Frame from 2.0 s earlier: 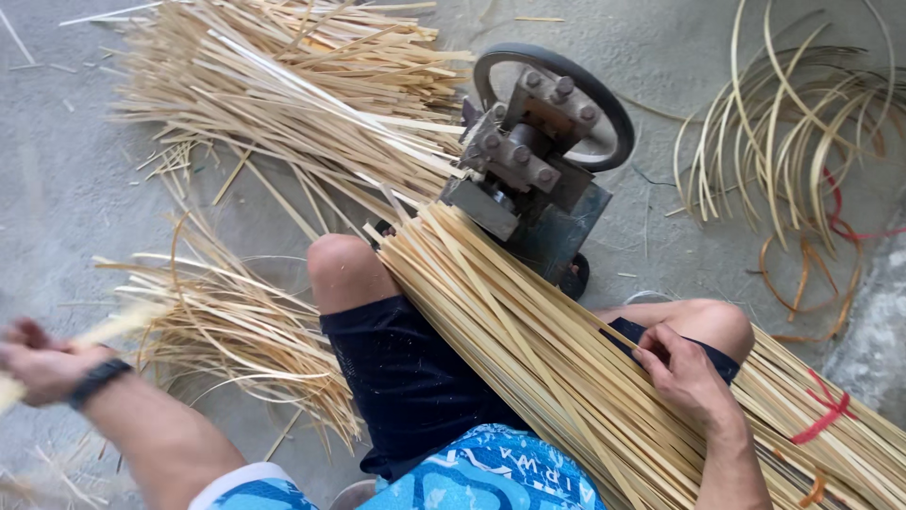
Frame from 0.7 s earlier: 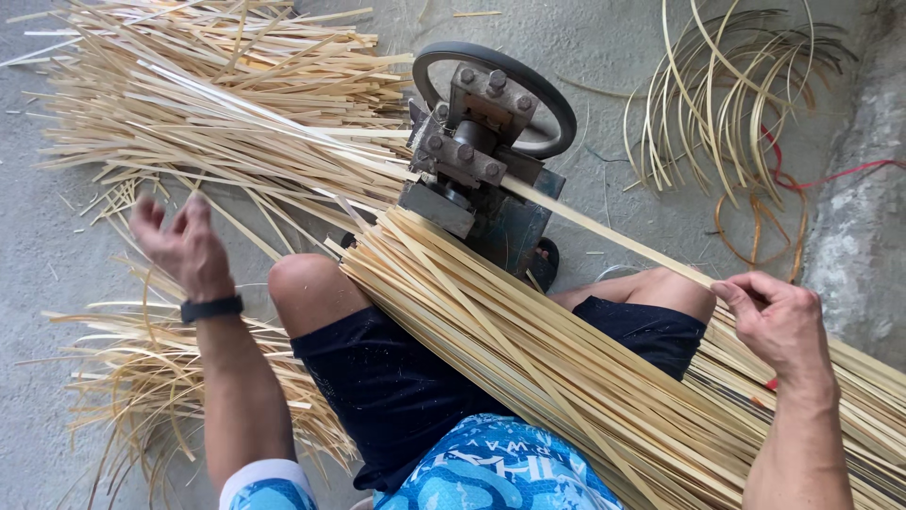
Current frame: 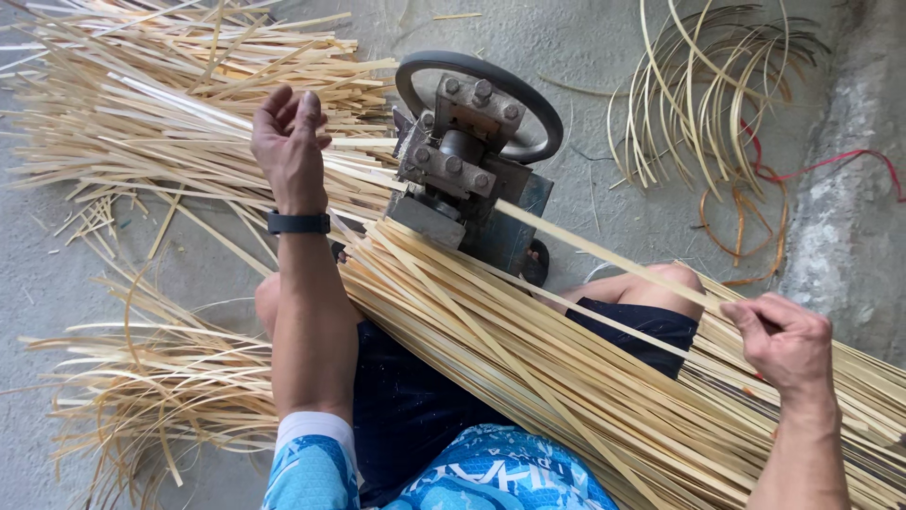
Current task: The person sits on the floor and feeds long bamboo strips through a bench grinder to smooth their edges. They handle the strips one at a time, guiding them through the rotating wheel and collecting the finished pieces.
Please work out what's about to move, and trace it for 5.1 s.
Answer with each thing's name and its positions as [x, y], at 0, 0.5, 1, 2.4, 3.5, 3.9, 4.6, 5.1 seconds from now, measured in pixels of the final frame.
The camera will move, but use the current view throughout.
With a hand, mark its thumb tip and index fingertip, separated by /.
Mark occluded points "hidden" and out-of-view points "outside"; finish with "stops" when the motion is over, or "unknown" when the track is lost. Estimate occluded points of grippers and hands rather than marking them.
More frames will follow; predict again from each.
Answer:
bamboo strip: [630, 265] [604, 227] hidden hidden hidden hidden hidden hidden
bamboo strip: hidden hidden hidden [584, 303] [278, 108] hidden hidden hidden
bamboo strip: hidden hidden hidden hidden hidden [654, 291] [685, 268] [642, 256]
left hand: [309, 94]/[288, 87] [327, 93]/[320, 89] [326, 97]/[322, 92] [324, 93]/[319, 88] [350, 101]/[344, 94] stops
right hand: [720, 300]/[721, 301] [590, 280]/[598, 260] [706, 286]/[707, 282] [632, 329]/[629, 315] [591, 343]/[591, 332] [685, 306]/[688, 295] [722, 288]/[727, 280] [674, 280]/[678, 268]

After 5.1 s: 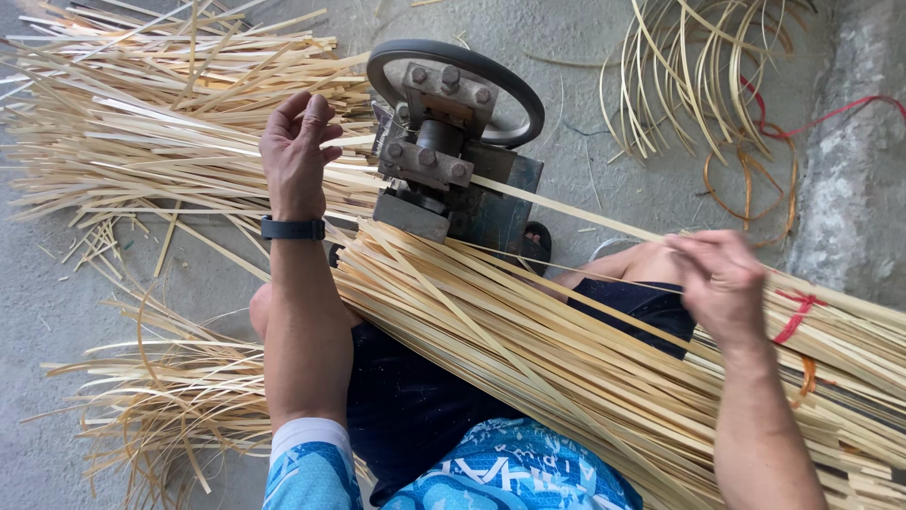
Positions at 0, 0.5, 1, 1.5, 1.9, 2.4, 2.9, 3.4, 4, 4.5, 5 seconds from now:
bamboo strip: [637, 232] [495, 178] hidden hidden hidden hidden hidden hidden hidden hidden hidden
bamboo strip: hidden hidden [681, 237] [619, 222] [492, 177] hidden hidden hidden hidden hidden hidden
bamboo strip: hidden hidden hidden hidden hidden [649, 238] [536, 186] hidden hidden hidden hidden
bamboo strip: hidden hidden hidden hidden hidden hidden hidden [661, 239] [509, 181] hidden hidden
right hand: [672, 255]/[675, 242] [599, 286]/[616, 252] [714, 255]/[730, 247] [624, 250]/[635, 222] [585, 301]/[585, 294] [676, 251]/[683, 234] [577, 307]/[577, 299] [709, 256]/[712, 248] [579, 318]/[578, 306] [608, 308]/[606, 295] [621, 303]/[620, 290]

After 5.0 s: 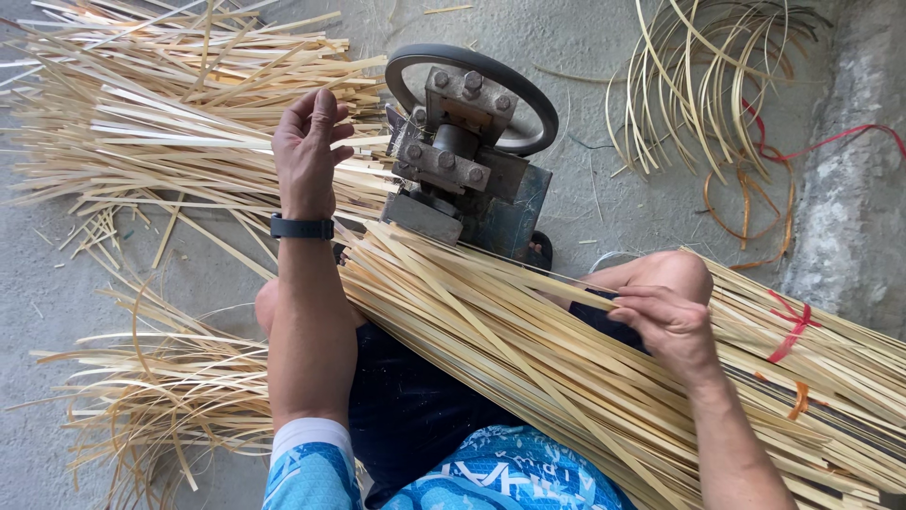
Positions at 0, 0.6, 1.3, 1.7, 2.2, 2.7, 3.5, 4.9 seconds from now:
bunch of thin bamboo strips: hidden hidden [347, 125] [265, 80] [235, 96] [258, 111] [160, 108] [265, 124]
bamboo strip: [602, 302] [626, 333] [617, 240] [514, 188] hidden hidden hidden hidden
bamboo strip: hidden hidden hidden hidden [623, 252] [599, 208] hidden hidden
left hand: [324, 95]/[330, 94] [322, 96]/[327, 96] [342, 109]/[342, 102] [341, 106]/[357, 106] [266, 104]/[280, 96] [274, 94]/[296, 108] [191, 119]/[223, 109] [265, 92]/[286, 97]
right hand: [621, 313]/[621, 301] [663, 327]/[660, 315] [639, 267]/[653, 240] [611, 325]/[616, 307] [663, 275]/[656, 269] [560, 268]/[561, 251] [635, 254]/[642, 235] [564, 317]/[564, 303]

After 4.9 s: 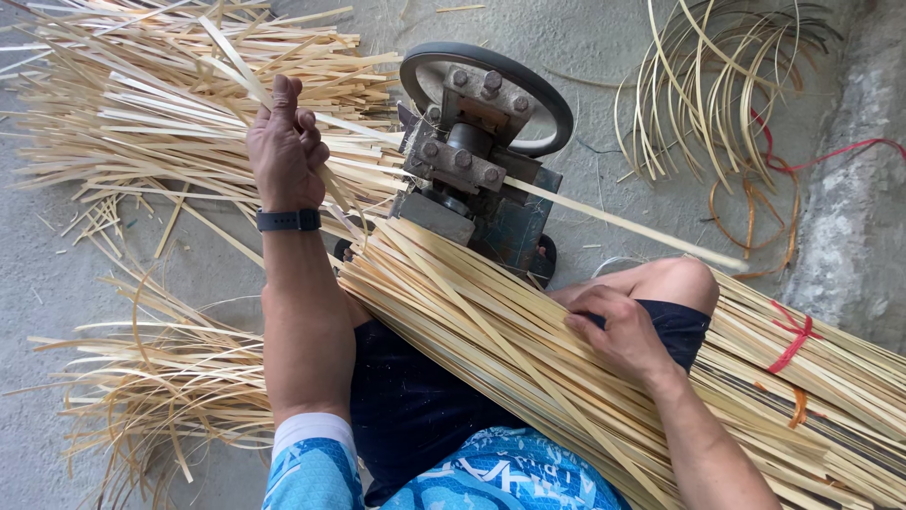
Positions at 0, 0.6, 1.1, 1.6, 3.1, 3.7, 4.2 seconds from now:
bunch of thin bamboo strips: [276, 111] [272, 100] [272, 105] [290, 105] [294, 105] [288, 98] [281, 97]
bamboo strip: hidden [596, 281] [624, 236] [604, 229] hidden hidden hidden
bamboo strip: hidden hidden [682, 323] [677, 309] [621, 223] hidden hidden
bamboo strip: hidden hidden hidden hidden hidden [677, 257] [592, 205]
left hand: [277, 78]/[298, 83] [282, 79]/[301, 85] [281, 82]/[300, 86] [329, 92]/[336, 94] [328, 93]/[338, 95] [303, 84]/[321, 97] [297, 84]/[318, 96]
right hand: [569, 318]/[569, 303] [644, 303]/[644, 289] [698, 278]/[700, 264] [666, 261]/[682, 245] [584, 286]/[588, 277] [708, 272]/[712, 263] [580, 318]/[581, 307]

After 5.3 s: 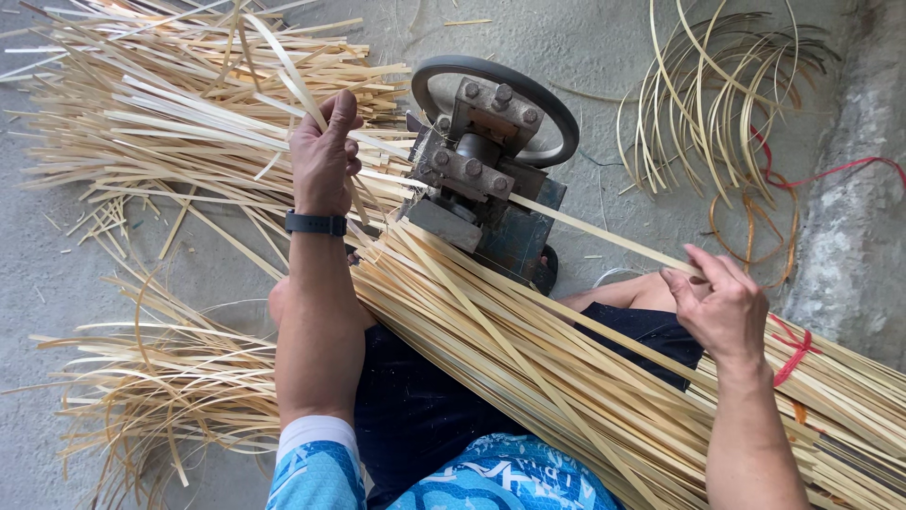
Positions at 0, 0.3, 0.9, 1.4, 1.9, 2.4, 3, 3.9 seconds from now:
bunch of thin bamboo strips: [309, 106] [317, 104] [304, 103] [306, 107] [307, 103] [311, 99] [317, 107] [23, 288]
bamboo strip: hidden [604, 326] [643, 311] [649, 266] [613, 242] [533, 193] hidden hidden
bamboo strip: hidden hidden hidden [647, 313] [653, 302] [662, 341] [578, 230] hidden
left hand: [342, 96]/[351, 97] [344, 93]/[353, 95] [330, 90]/[340, 95] [329, 90]/[341, 98] [341, 95]/[347, 99] [338, 89]/[348, 94] [349, 97]/[355, 97] [14, 284]/outside
right hand: [664, 274]/[686, 249] [609, 326]/[608, 315] [699, 333]/[697, 320] [739, 333]/[736, 321] [670, 286]/[674, 258] [685, 346]/[685, 327] [582, 235]/[583, 227] [587, 317]/[584, 303]

